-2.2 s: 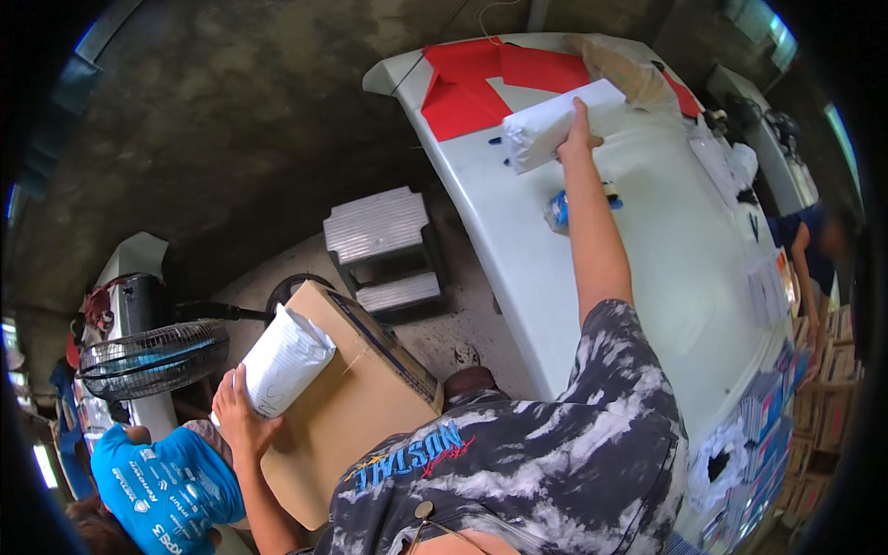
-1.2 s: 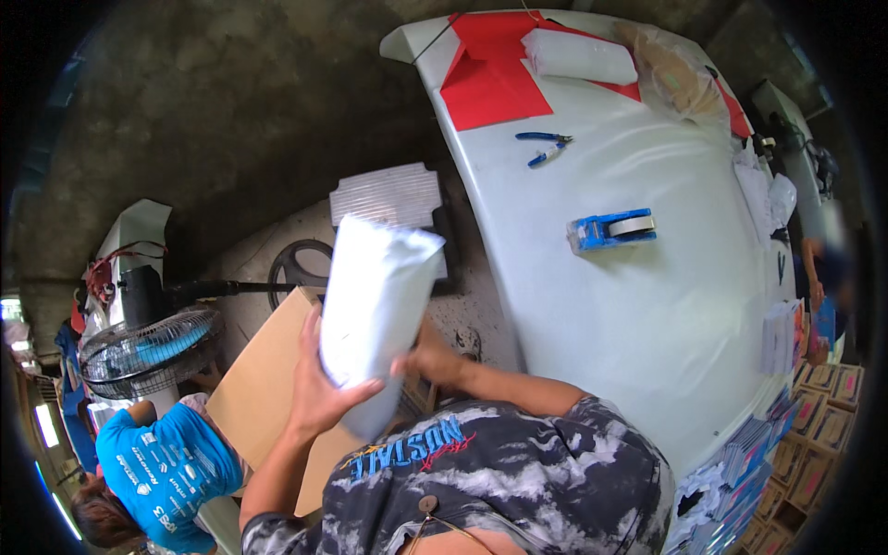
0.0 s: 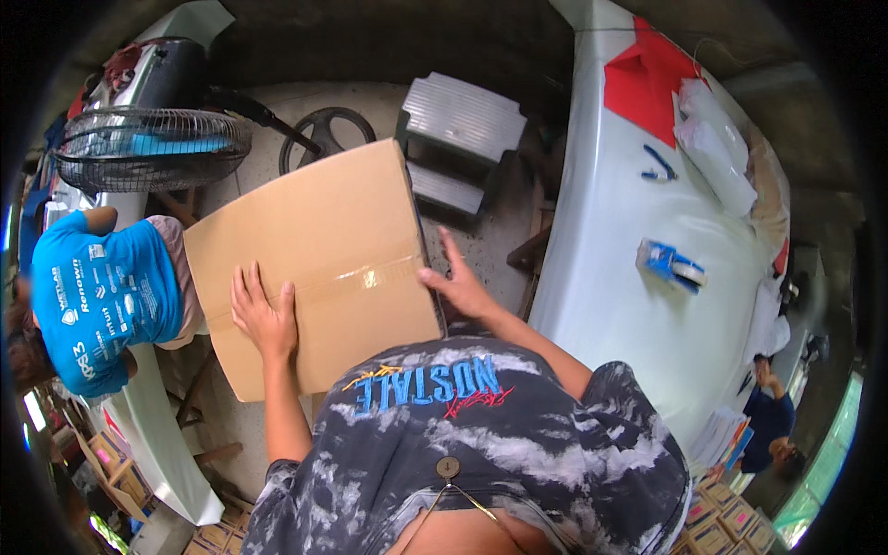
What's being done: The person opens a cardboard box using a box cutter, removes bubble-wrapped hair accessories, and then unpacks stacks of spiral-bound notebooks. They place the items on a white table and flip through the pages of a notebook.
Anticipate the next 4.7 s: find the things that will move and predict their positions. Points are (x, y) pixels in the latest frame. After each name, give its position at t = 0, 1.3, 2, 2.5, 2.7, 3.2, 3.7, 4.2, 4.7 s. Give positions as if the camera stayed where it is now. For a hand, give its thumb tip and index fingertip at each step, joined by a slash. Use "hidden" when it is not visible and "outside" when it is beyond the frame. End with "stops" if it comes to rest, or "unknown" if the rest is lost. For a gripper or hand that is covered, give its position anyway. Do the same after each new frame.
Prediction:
large cardboard box: (316, 271) (356, 253) (348, 250) (335, 272) (320, 280) (319, 279) (309, 282) (307, 291) (323, 320)
left hand: (286, 285)/(251, 266) (315, 242)/(280, 222) (209, 219)/(197, 209) (187, 221)/(206, 220) (179, 231)/(197, 228) (174, 302)/(190, 294) (167, 299)/(182, 292) (161, 310)/(180, 300) (170, 332)/(188, 322)
right hand: (418, 272)/(441, 227) (465, 244)/(462, 198) (454, 243)/(438, 254) (450, 278)/(440, 294) (438, 280)/(430, 292) (433, 248)/(439, 260) (494, 236)/(492, 233) (435, 265)/(429, 279) (424, 259)/(411, 282)

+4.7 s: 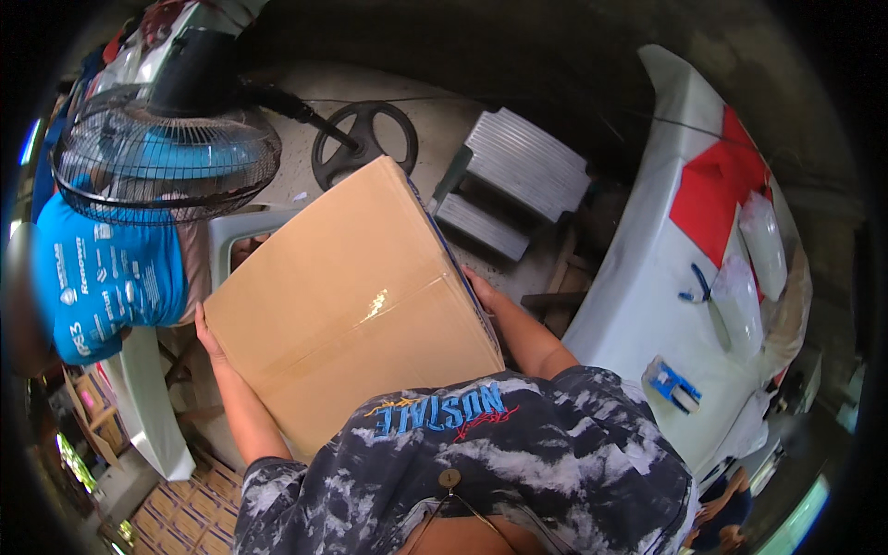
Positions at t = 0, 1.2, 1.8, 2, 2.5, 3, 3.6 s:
large cardboard box: (358, 312) (413, 247) (442, 252) (438, 274) (425, 273) (443, 294) (449, 290)
left hand: (201, 302)/(221, 295) (280, 107)/(303, 113) (384, 101)/(396, 116) (382, 129)/(393, 145) (340, 149)/(355, 161) (334, 206)/(338, 204) (344, 196)/(320, 195)
right hand: (460, 264)/(443, 281) (535, 352)/(516, 352) (520, 375)/(502, 372) (521, 389)/(503, 386) (531, 347)/(514, 343) (542, 279)/(525, 275) (562, 273)/(560, 256)

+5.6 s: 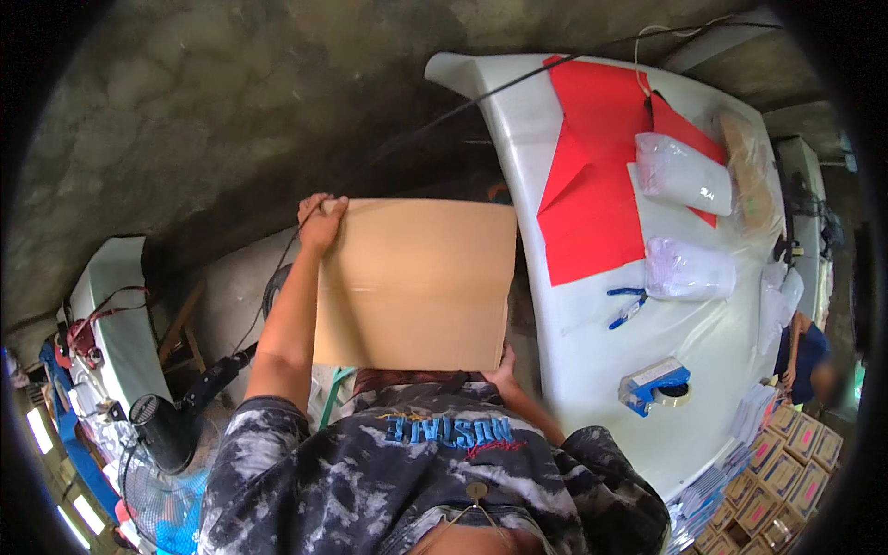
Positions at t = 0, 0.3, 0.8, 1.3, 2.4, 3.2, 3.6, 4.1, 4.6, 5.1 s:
large cardboard box: (415, 286) (416, 287) (422, 283) (426, 273) (450, 274) stops
blue-handled cutting pliers: (630, 304) (630, 304) (630, 304) (630, 304) (630, 304) (618, 301) (413, 301) (380, 330) (362, 284) (366, 290)
left hand: (343, 203)/(328, 198) (351, 211)/(331, 202) (351, 205)/(331, 198) (348, 238)/(309, 223) (400, 262)/(378, 231) (513, 302)/(512, 289) (422, 299)/(426, 297) (390, 328)/(375, 316) (371, 281)/(363, 279) (378, 287)/(366, 277)
right hand: (508, 341)/(486, 336) (522, 355)/(498, 345) (517, 352)/(496, 338) (546, 332)/(525, 323) (523, 345)/(524, 335) (594, 301)/(586, 316) (450, 315)/(461, 311) (379, 249)/(364, 227) (375, 246)/(376, 241) (427, 256)/(412, 232)

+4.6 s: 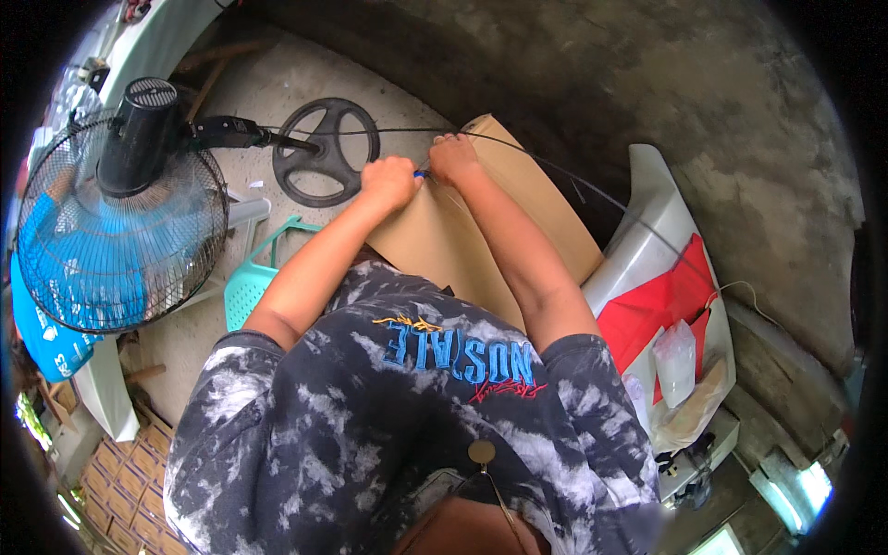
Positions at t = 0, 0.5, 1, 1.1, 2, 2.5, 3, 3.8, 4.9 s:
large cardboard box: (486, 229) (486, 229) (486, 224) (492, 223) (515, 228) (508, 228) (501, 220) (515, 185) (462, 196)
blue-handled cutting pliers: (419, 173) (416, 180) (420, 184) (418, 185) (408, 155) (385, 179) (561, 256) (561, 235) (436, 144)
left hand: (420, 179)/(410, 172) (419, 187)/(412, 173) (427, 192)/(422, 176) (428, 191)/(424, 175) (414, 157)/(407, 147) (386, 181)/(382, 174) (554, 261)/(557, 248) (550, 235)/(551, 219) (428, 172)/(433, 131)
right hand: (440, 161)/(440, 159) (471, 205)/(478, 180) (500, 229)/(501, 188) (519, 243)/(516, 202) (493, 205)/(504, 183) (448, 222)/(463, 220) (482, 249)/(499, 246) (471, 209)/(483, 202) (381, 311)/(395, 263)

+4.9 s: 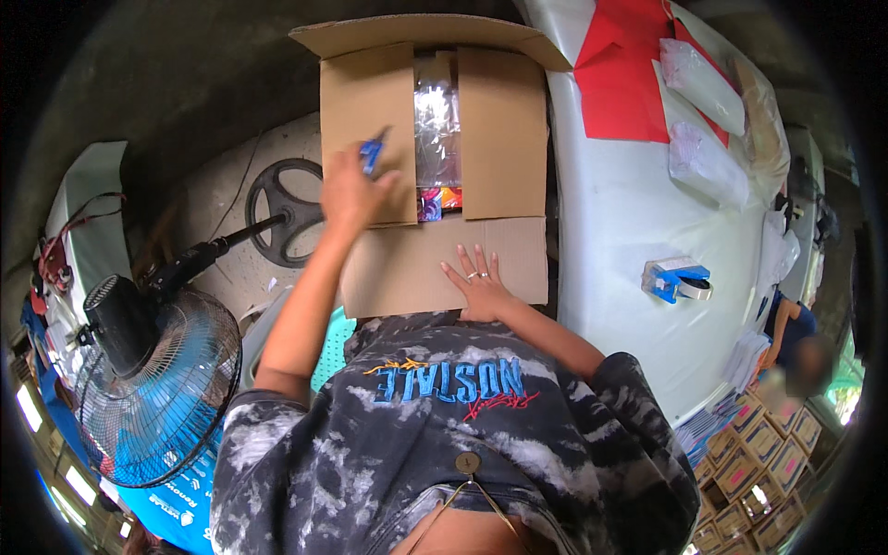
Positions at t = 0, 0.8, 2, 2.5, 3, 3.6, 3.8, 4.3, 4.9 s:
large cardboard box: (434, 166) (408, 161) stops
blue-handled cutting pliers: (372, 153) (235, 202) (354, 247) (378, 244) (398, 246) (410, 221) (462, 204) (485, 214) (471, 235)
clear plastic sheets: (437, 128) (437, 128) (392, 119) (558, 59) (588, 40) (637, 81) stops
blue tape dispenser: (677, 280) (677, 280) (677, 280) (677, 280) (677, 280) (677, 280) (677, 280) (681, 283) (655, 109)
left hand: (392, 177)/(361, 145) (253, 209)/(227, 204) (370, 255)/(348, 238) (396, 251)/(370, 235) (418, 253)/(395, 241) (432, 229)/(409, 209) (471, 218)/(461, 190) (489, 235)/(487, 204) (485, 251)/(472, 222)
right hand: (469, 309)/(444, 264) (427, 192)/(426, 160) (413, 172)/(411, 161) (607, 135)/(609, 133) (655, 48)/(648, 46) (728, 234)/(752, 236) (693, 290)/(696, 309) (635, 263)/(650, 274) (600, 114)/(625, 114)

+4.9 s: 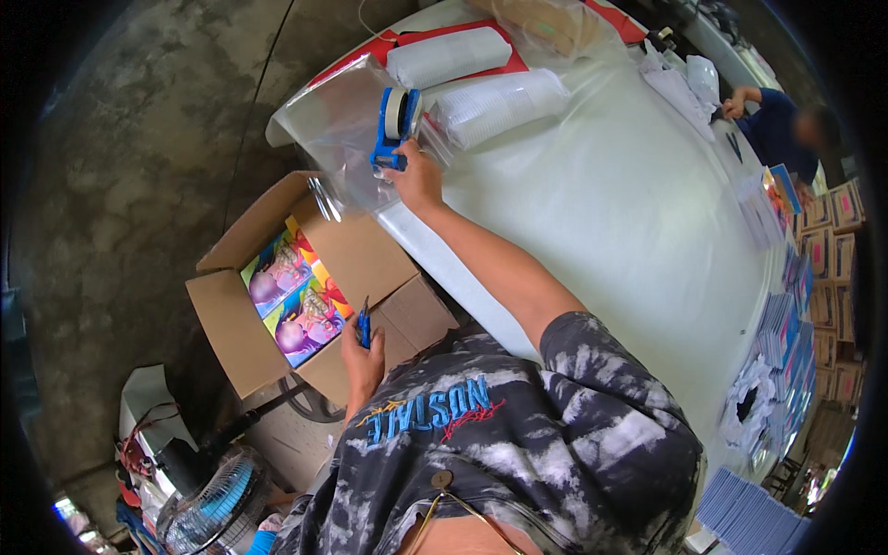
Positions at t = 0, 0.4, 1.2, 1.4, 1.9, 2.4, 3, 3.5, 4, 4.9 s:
white plastic-wrapped package with handwriting: (501, 105) (501, 105) (550, 180) (530, 191) (511, 200) (515, 198) (516, 201) (508, 201) (514, 204) (539, 219)
blue-handled cutting pliers: (364, 326) (359, 337) (437, 242) (489, 199) (542, 147) (457, 208) (473, 212) (426, 151) stops
left hand: (379, 331)/(360, 317) (376, 340)/(358, 328) (451, 262)/(449, 231) (510, 219)/(523, 192) (550, 158)/(555, 154) (500, 223)/(511, 210) (497, 212)/(513, 197) (505, 163)/(489, 136) (521, 153)/(504, 158) (544, 179)/(520, 173)
right hand: (384, 170)/(397, 151) (449, 102)/(456, 74) (589, 132)/(623, 145) (578, 151)/(590, 150) (564, 142)/(556, 138) (560, 143)/(556, 139) (548, 146)/(551, 139) (537, 170)/(557, 143) (557, 155)/(553, 144) (542, 177)/(582, 180)

